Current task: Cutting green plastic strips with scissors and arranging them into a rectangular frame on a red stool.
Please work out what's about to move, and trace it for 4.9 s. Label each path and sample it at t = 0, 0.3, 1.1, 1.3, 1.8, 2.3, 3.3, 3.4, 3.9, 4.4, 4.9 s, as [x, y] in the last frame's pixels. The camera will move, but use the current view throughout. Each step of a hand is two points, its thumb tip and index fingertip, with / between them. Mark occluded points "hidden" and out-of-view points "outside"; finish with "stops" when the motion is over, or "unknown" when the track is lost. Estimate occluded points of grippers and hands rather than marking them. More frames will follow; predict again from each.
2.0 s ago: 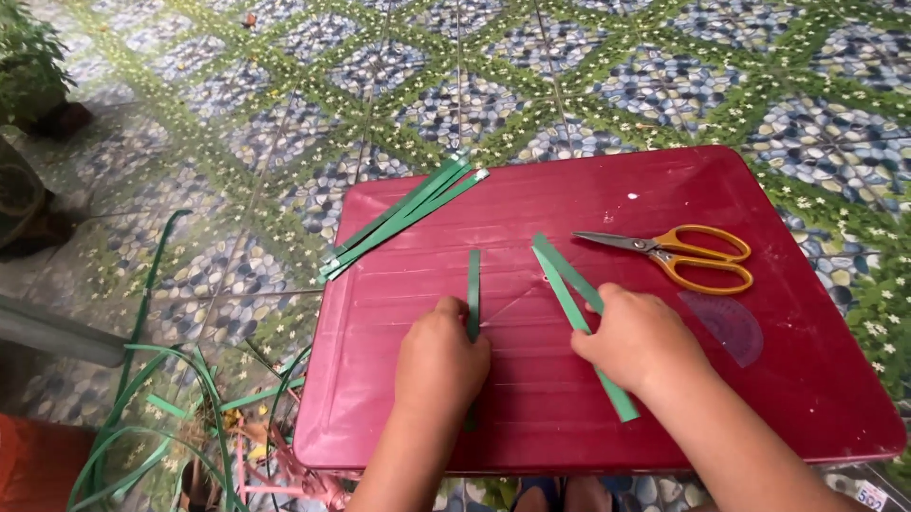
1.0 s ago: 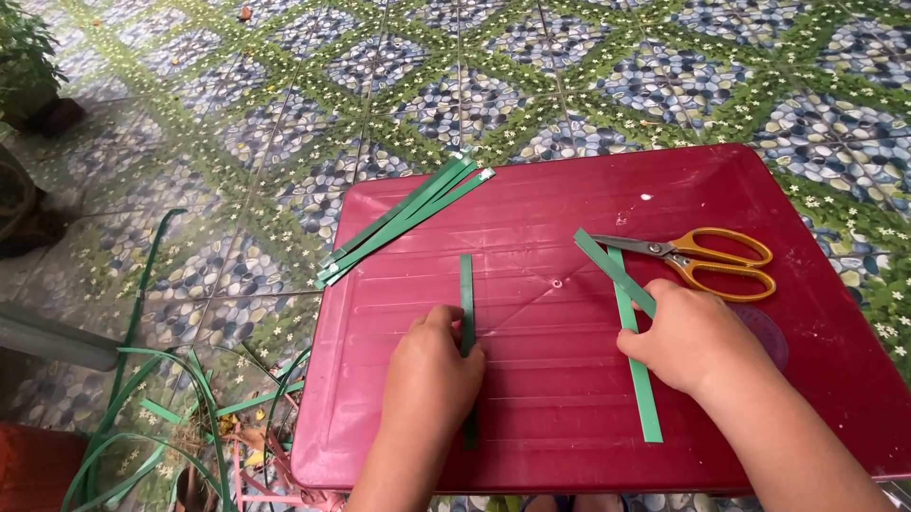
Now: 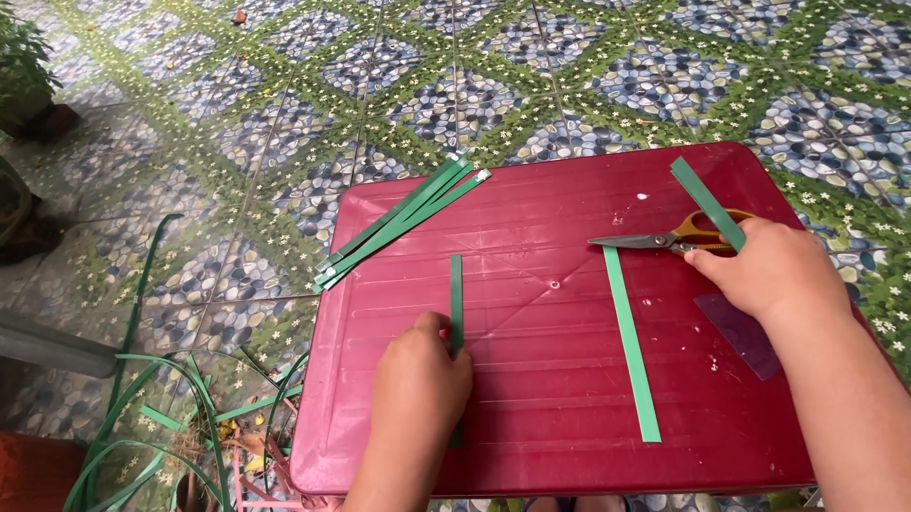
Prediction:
dark green plastic strip: [457, 346] [445, 349] [448, 347] [464, 338] [473, 334] [484, 339] [476, 333] stops
dark green plastic strip: [740, 243] [754, 232] [699, 289] [690, 292] [667, 301] [657, 306] [663, 306] [668, 306] [564, 373] [559, 386] [563, 388]
dark green plastic strip: [737, 238] [751, 227] [697, 284] [687, 287] [665, 296] [654, 301] [661, 300] [666, 300] [580, 361] [574, 371] [621, 366]
orange-handled scissors: [682, 243] [700, 228] stops
left hand: [454, 360]/[447, 338] [438, 364]/[439, 327] [440, 365]/[442, 355] [457, 356]/[460, 341] [479, 343]/[469, 326] [489, 349]/[479, 320] [480, 351]/[478, 320] [480, 344]/[475, 314] [495, 351]/[495, 353] [484, 380]/[461, 390] [471, 391]/[463, 397]
right hand: [690, 252]/[723, 253] [702, 233]/[742, 253] [665, 293]/[668, 300] [658, 294]/[661, 304] [625, 319]/[649, 317] [621, 328]/[639, 319] [631, 328]/[639, 303] [632, 316]/[640, 303] [581, 377]/[572, 375] [573, 391]/[566, 387] [619, 383]/[634, 391]

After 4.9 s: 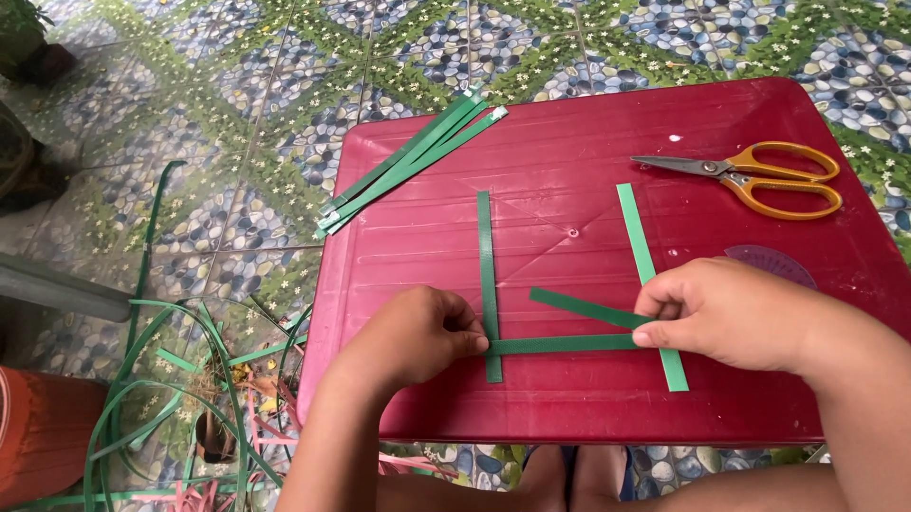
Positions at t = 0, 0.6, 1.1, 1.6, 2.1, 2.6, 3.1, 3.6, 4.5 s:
dark green plastic strip: [641, 321] [668, 323] [681, 329] [682, 325] [679, 323] [620, 292] [563, 226] [564, 210] [559, 209]
left hand: [479, 343]/[471, 350] [476, 350]/[472, 348] [485, 356]/[471, 350] [488, 388]/[468, 346] [483, 392]/[472, 343] [492, 275]/[491, 270] [445, 233]/[452, 257] [453, 222]/[463, 220] [479, 244]/[459, 227]
right hand: [637, 340]/[652, 348] [658, 342]/[671, 339] [668, 351]/[689, 334] [671, 348]/[675, 330] [667, 345]/[663, 317] [627, 297]/[608, 289] [666, 224]/[655, 209] [652, 202]/[650, 179] [649, 214]/[660, 203]

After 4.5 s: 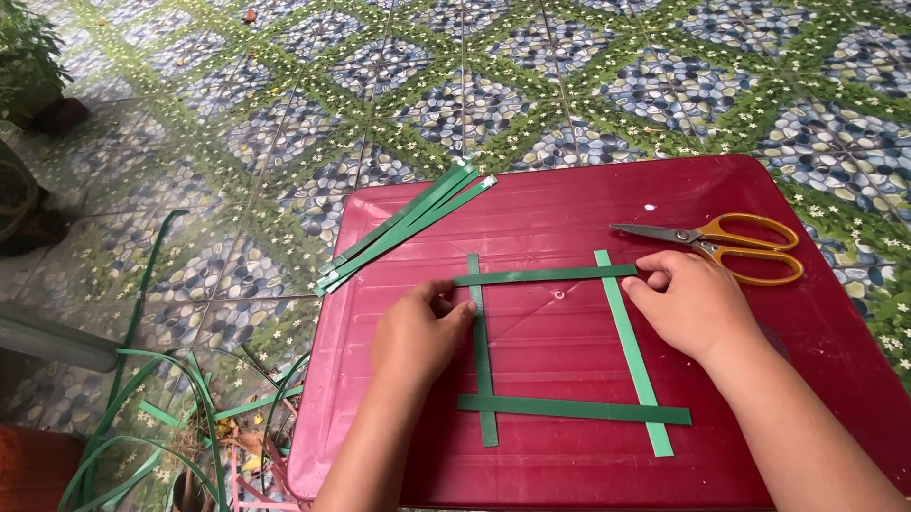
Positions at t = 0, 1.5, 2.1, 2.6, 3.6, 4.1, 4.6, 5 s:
dark green plastic strip: [481, 347] [481, 347] [481, 347] [484, 351] [477, 354] [472, 354] [473, 352] [458, 346]
left hand: [471, 306]/[452, 288] [491, 325]/[453, 278] [491, 355]/[464, 361] [510, 375]/[465, 363] [485, 385]/[458, 364] [472, 390]/[455, 379] [477, 383]/[455, 365] [457, 381]/[446, 357]
right hand: [628, 279]/[638, 268] [617, 295]/[638, 272] [564, 384]/[558, 365] [547, 427]/[535, 395] [552, 420]/[535, 402] [555, 421]/[544, 410] stops

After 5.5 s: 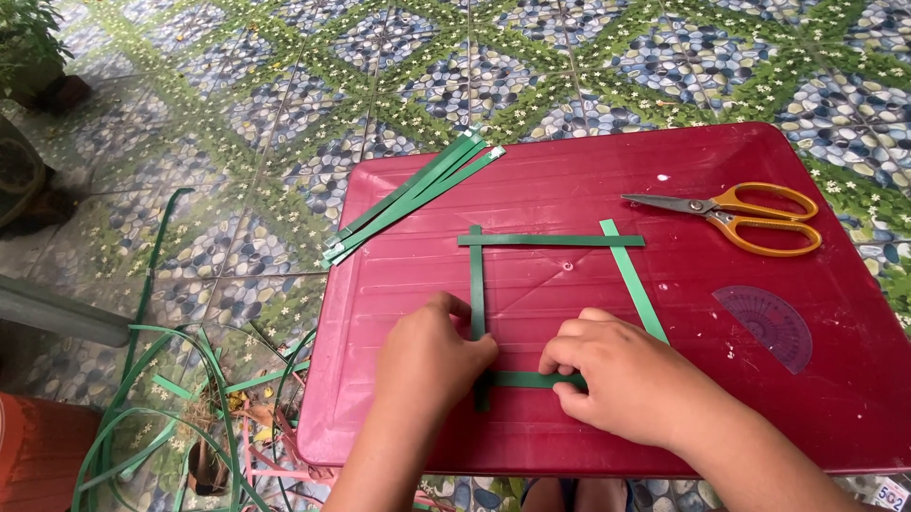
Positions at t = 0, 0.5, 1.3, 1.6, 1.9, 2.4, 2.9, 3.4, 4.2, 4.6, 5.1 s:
dark green plastic strip: [478, 314] [485, 315] [491, 314] [491, 313] [492, 300] [492, 300] [492, 300] [494, 319] stops
left hand: [484, 344]/[464, 323] [493, 343]/[470, 320] [505, 346]/[474, 319] [504, 330]/[478, 314] [542, 368]/[532, 336] [542, 375]/[533, 349] [521, 362]/[529, 353] [499, 347]/[499, 313] [498, 337]/[498, 309] [470, 294]/[477, 284] [473, 355]/[477, 320]
right hand: [562, 387]/[551, 377] [559, 383]/[549, 376] [628, 302]/[615, 292] [657, 296]/[643, 286] [634, 314]/[630, 294] [627, 303]/[631, 284] [629, 295]/[632, 279] [637, 300]/[635, 284] [633, 298]/[635, 282] [655, 271]/[643, 270] [650, 307]/[649, 305]

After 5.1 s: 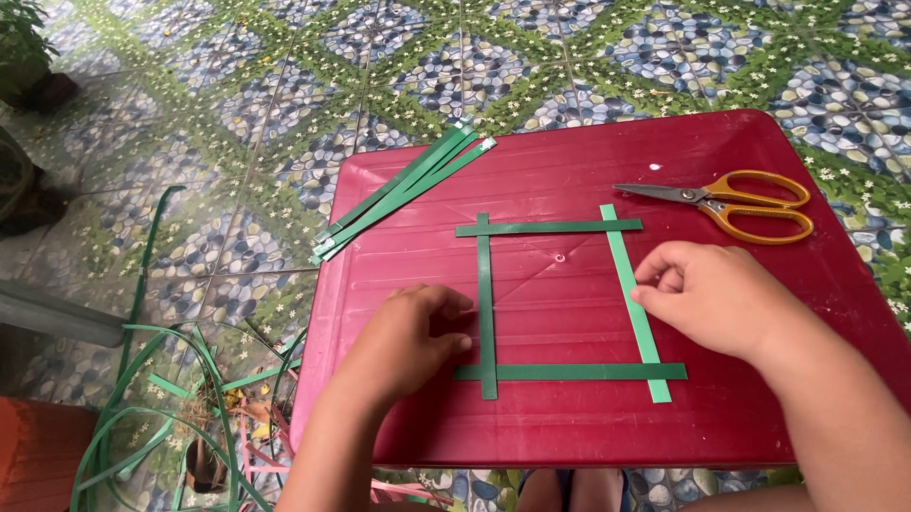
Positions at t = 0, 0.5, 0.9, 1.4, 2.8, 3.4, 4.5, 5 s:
left hand: [466, 347]/[470, 313] [457, 364]/[467, 336] [468, 353]/[465, 338] [468, 352]/[465, 338] [460, 361]/[463, 337] [486, 361]/[465, 340] [463, 362]/[461, 341] [465, 364]/[462, 343]
right hand: [642, 296]/[642, 294] [671, 360]/[665, 346] [665, 399]/[663, 338] [660, 396]/[665, 338] [677, 383]/[673, 364] [675, 386]/[670, 362] [664, 394]/[674, 365] [669, 397]/[675, 364]

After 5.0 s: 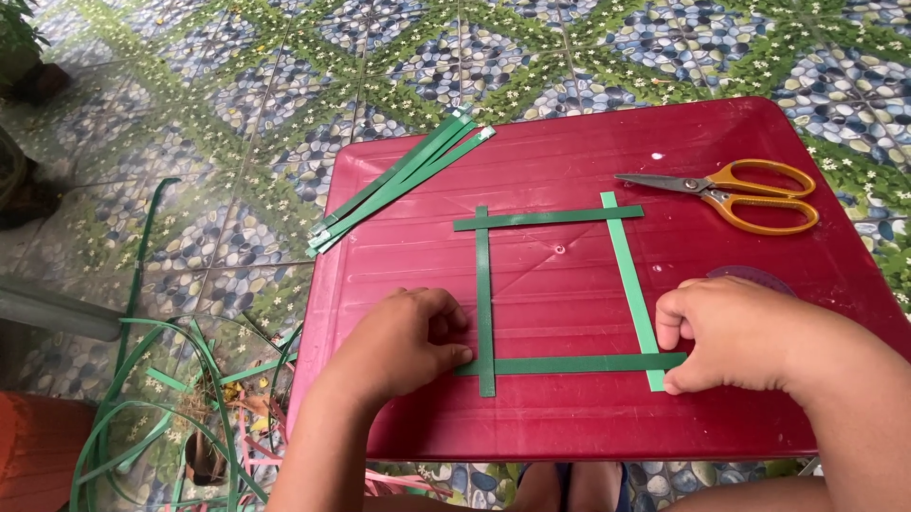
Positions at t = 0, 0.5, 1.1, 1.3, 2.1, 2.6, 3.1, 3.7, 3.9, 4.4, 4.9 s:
left hand: [464, 356]/[460, 335] [461, 356]/[459, 333] [460, 359]/[459, 333] [460, 359]/[459, 333] [469, 341]/[459, 336] [468, 340]/[460, 335] [468, 340]/[459, 334] [493, 333]/[501, 282] stops
right hand: [671, 389]/[677, 356] [680, 369]/[673, 356] [676, 368]/[674, 354] [675, 366]/[674, 354] [670, 356]/[679, 354] [667, 377]/[674, 350] [662, 372]/[675, 348] [648, 318]/[622, 263] [647, 324]/[619, 265] stops

